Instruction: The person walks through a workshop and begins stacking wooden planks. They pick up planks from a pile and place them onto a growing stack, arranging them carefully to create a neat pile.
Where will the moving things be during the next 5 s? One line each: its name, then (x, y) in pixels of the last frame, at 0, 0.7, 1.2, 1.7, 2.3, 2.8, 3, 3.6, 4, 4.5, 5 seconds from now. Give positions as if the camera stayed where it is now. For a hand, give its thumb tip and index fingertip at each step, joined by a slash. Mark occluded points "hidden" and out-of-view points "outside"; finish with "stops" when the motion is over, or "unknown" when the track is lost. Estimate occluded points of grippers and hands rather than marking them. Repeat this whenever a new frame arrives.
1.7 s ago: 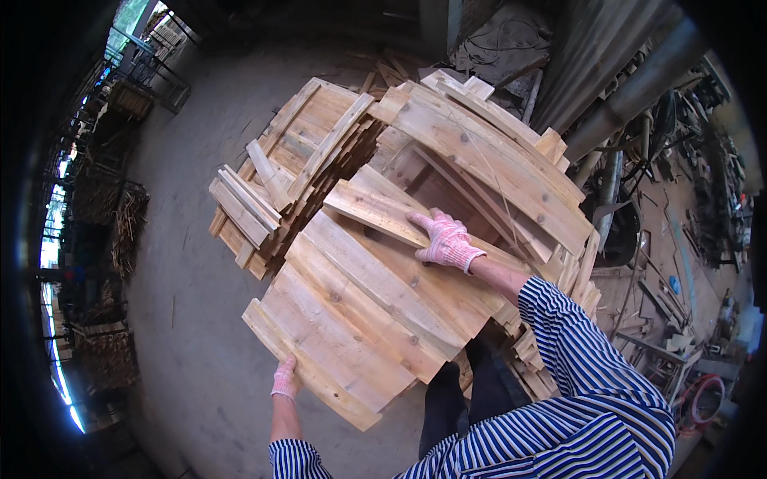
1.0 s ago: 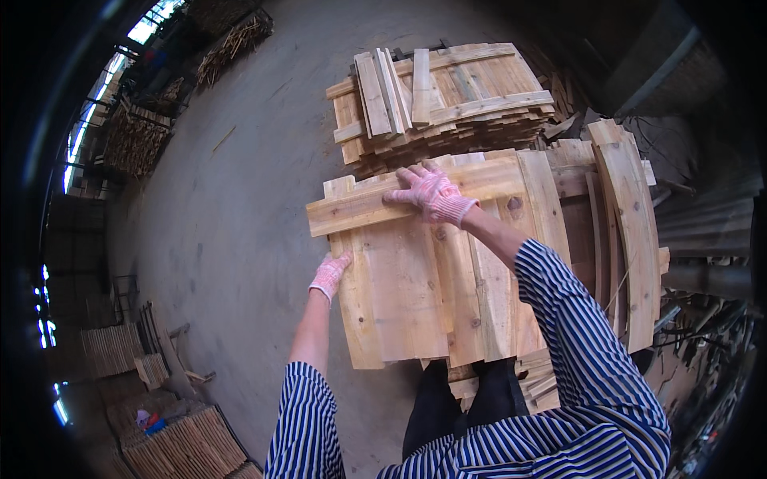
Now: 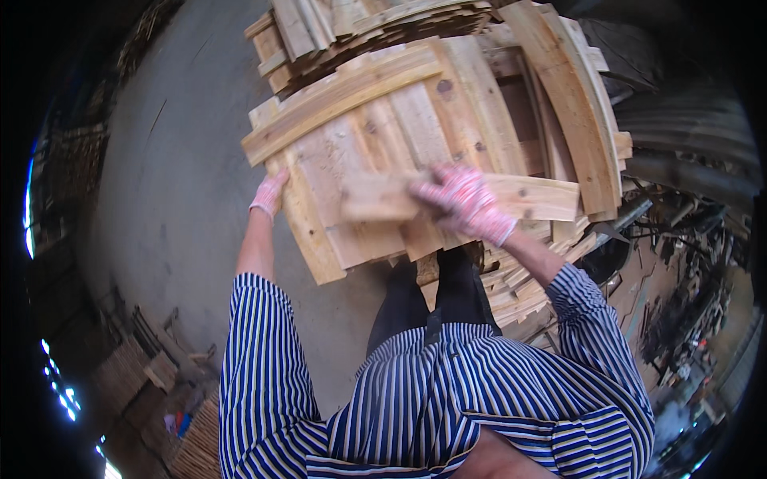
pale wooden plank: (461, 198) (417, 219) stops
pair of wooden planks: hidden (535, 118) (527, 107) (520, 119) (315, 182) (325, 168) (316, 189) (307, 185) (319, 174) stops
light brown wooden plank: hidden hidden hidden (523, 127) (422, 133) (447, 134) (418, 145) (355, 173) (371, 165) stops
long pale wooden plank: hidden hidden hidden hidden (541, 114) (541, 114) (541, 114) (541, 114) (541, 114) (528, 117) (513, 147)
left hand: (287, 168)/(287, 166) (282, 165)/(266, 167) (503, 112)/(483, 118) (503, 128)/(496, 123) (320, 177)/(286, 179) (328, 174)/(291, 163) (309, 196)/(275, 178) (289, 163)/(295, 157) (284, 164)/(287, 160) (337, 141)/(348, 117) (503, 100)/(523, 111)
right hand: (439, 216)/(416, 187) (512, 132)/(543, 103) (515, 137)/(545, 110) (508, 145)/(535, 115) (419, 161)/(440, 115) (346, 184)/(355, 150) (393, 159)/(399, 116) (355, 168)/(363, 134) (383, 153)/(389, 118) (525, 126)/(540, 101) (564, 110)/(580, 86)

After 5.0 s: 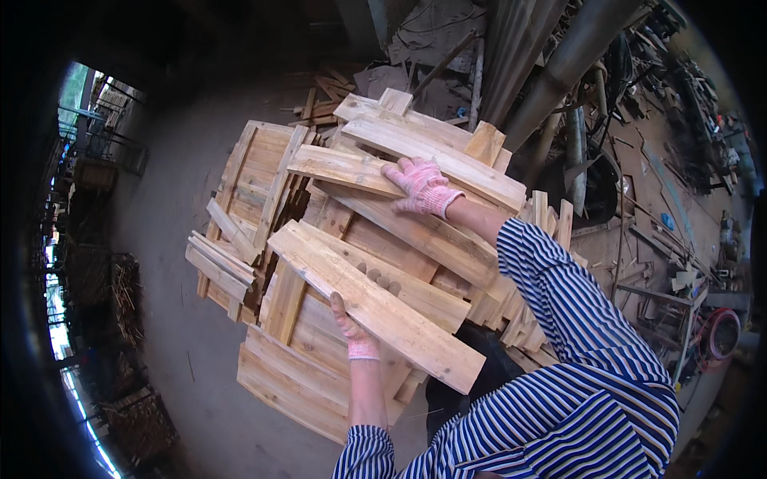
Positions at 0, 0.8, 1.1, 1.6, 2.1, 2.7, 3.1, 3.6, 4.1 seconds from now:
long pale wooden plank: (378, 305) (344, 329) (338, 338) (324, 334) stops
orange-tinted wooden plank: (389, 180) (404, 205) (414, 205) (393, 300) (378, 308) (378, 315) (381, 316) (380, 296) (425, 144)
knotty pale wooden plank: hidden hidden hidden hidden (368, 325) (370, 327) (372, 328) (372, 311) (380, 249)
light wooden plank: hidden hidden (421, 238) (421, 238) (386, 238) (386, 250) stops
pinkish wooden plank: (437, 153) (437, 153) (437, 153) (437, 153) (437, 153) (395, 212) stops
knotty wooden plank: hidden hidden hidden hidden (406, 130) (406, 130) (422, 143) (406, 191) (406, 191)
left hand: (330, 298)/(362, 266) (312, 329)/(321, 312) (321, 321)/(283, 335) (344, 294)/(368, 268) (345, 310)/(348, 298) (345, 316)/(348, 302) (350, 318)/(350, 307) (343, 293)/(352, 276) (338, 241)/(366, 221)
right hand: (398, 208)/(389, 170) (406, 245)/(393, 204) (426, 235)/(416, 187) (397, 269)/(399, 231) (372, 247)/(364, 221) (382, 228)/(382, 203) (417, 165)/(421, 132) (370, 258)/(364, 221) (407, 153)/(407, 126)

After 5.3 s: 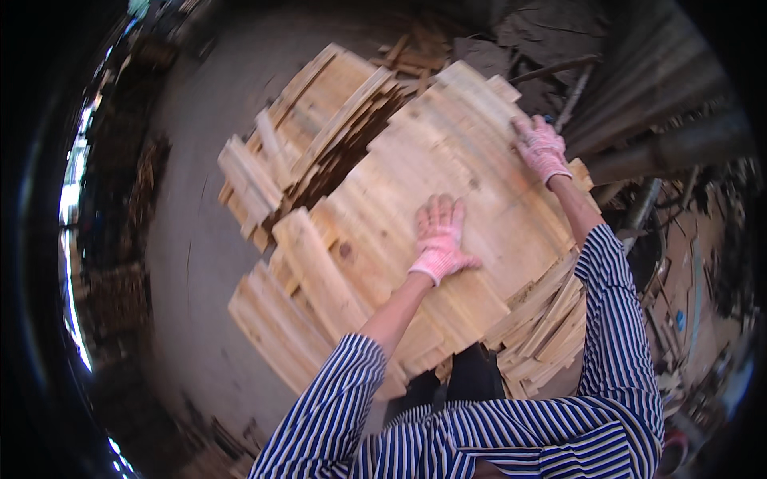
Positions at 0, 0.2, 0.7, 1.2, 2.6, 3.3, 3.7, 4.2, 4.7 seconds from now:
long pale wooden plank: (330, 287) (330, 287) (344, 315) (360, 290) (371, 298) (371, 298) (371, 298) (371, 298) (376, 304)
narrow wooden plank: hidden hidden (362, 313) (514, 334) (546, 266) (514, 290) (514, 307) (505, 302) (502, 291)
left hand: (478, 262)/(450, 202) (396, 256)/(331, 238) (357, 293)/(321, 263) (377, 296)/(360, 244) (519, 119)/(512, 107) (473, 156)/(466, 120) (252, 319)/(251, 324) (276, 356)/(292, 345) (382, 322)/(344, 293)
right hand: (516, 145)/(516, 124) (478, 188)/(486, 152) (338, 325)/(348, 280) (500, 346)/(522, 326) (558, 260)/(562, 254) (526, 287)/(538, 280) (523, 293)/(544, 289) (509, 303)/(535, 288) (480, 291)/(520, 262)

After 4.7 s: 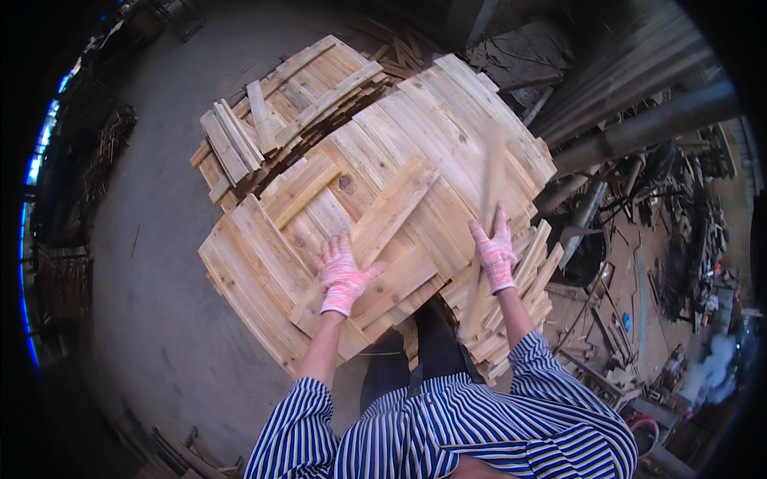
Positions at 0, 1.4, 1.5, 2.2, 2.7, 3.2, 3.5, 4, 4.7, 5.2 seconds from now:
long pale wooden plank: (369, 239) (375, 254) (395, 245) (493, 196) (489, 188) (495, 184) stops
narrow wooden plank: (489, 228) (403, 110) stops
pale wooden plank: hidden hidden hidden hidden hidden hidden (494, 266) (485, 264) (472, 278) (276, 271)
pale wooden plank: hidden hidden hidden hidden hidden hidden hidden hidden (485, 280) (335, 263)
left hand: (374, 260)/(334, 232) (274, 249)/(260, 233) (268, 264)/(256, 249) (431, 283)/(408, 231) (428, 270)/(404, 230) (422, 269)/(395, 230) (421, 274)/(404, 235) (444, 327)/(432, 309) (467, 280)/(488, 274) (285, 276)/(301, 261)
right hand: (472, 224)/(503, 202) (384, 258)/(350, 248) (395, 257)/(360, 250) (498, 204)/(479, 184) (476, 191)/(462, 179) (501, 191)/(509, 171) (497, 277)/(514, 280) (470, 264)/(485, 276) (484, 342)/(476, 308) (328, 276)/(341, 237)

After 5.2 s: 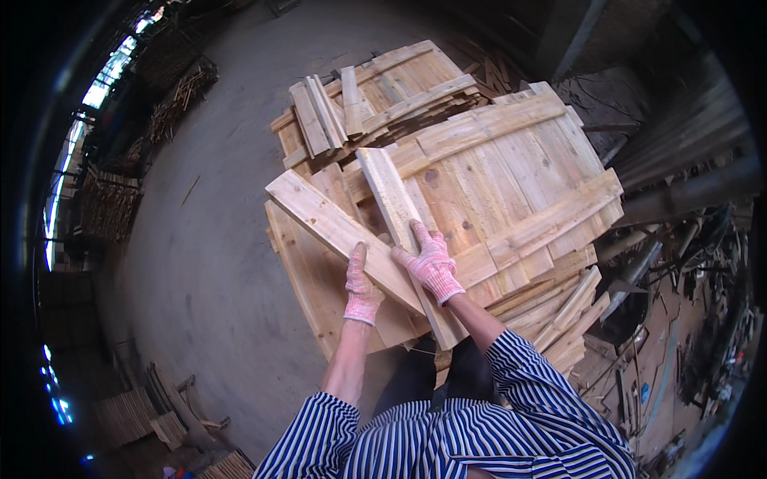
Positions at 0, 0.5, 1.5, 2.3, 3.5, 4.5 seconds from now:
pale wooden plank: (345, 239) (383, 250) (393, 253) stops
pale wooden plank: (407, 245) (393, 231) (422, 239) hidden (418, 233) (418, 233)
narrow yellowish wooden plank: (567, 309) (567, 309) (567, 309) (567, 312) (598, 299) (405, 246)
rough tan wooden plank: hidden hidden hidden (561, 308) (585, 293) (455, 209)
left hand: (355, 245)/(372, 238) (356, 243)/(377, 239) (291, 263)/(299, 267) (469, 354)/(462, 336) (589, 331)/(573, 288) (381, 225)/(384, 219)
right hand: (397, 257)/(418, 224) (369, 276)/(389, 229) (406, 239)/(416, 215) (549, 315)/(569, 326) (544, 340)/(584, 325) (448, 231)/(459, 203)

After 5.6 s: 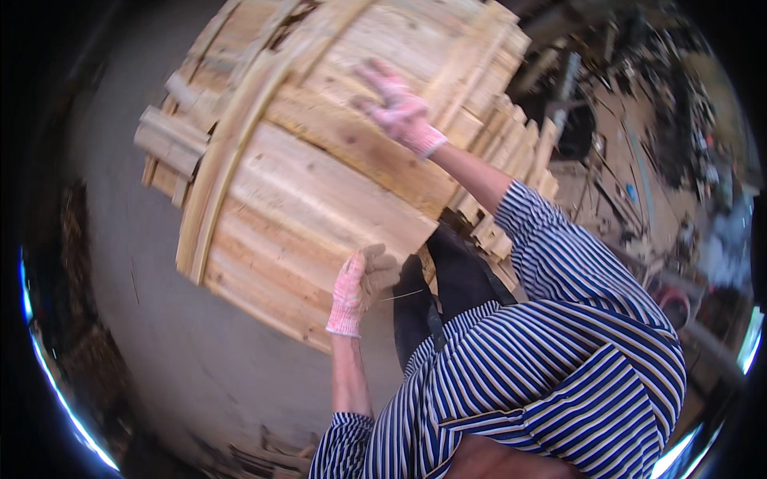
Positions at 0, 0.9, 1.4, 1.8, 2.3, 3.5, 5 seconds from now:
bundle of wooden planks: hidden (494, 173) (494, 174) (495, 172) (509, 178) (513, 202) (366, 152)
left hand: (362, 254)/(384, 250) (447, 207)/(434, 225) (445, 197)/(447, 212) (447, 196)/(448, 205) (501, 208)/(488, 212) (523, 214)/(512, 210) (336, 175)/(339, 153)
right hand: (356, 109)/(361, 74) (500, 193)/(520, 200) (518, 204)/(525, 205) (505, 173)/(526, 180) (517, 184)/(514, 190) (509, 193)/(495, 194) (371, 158)/(354, 104)

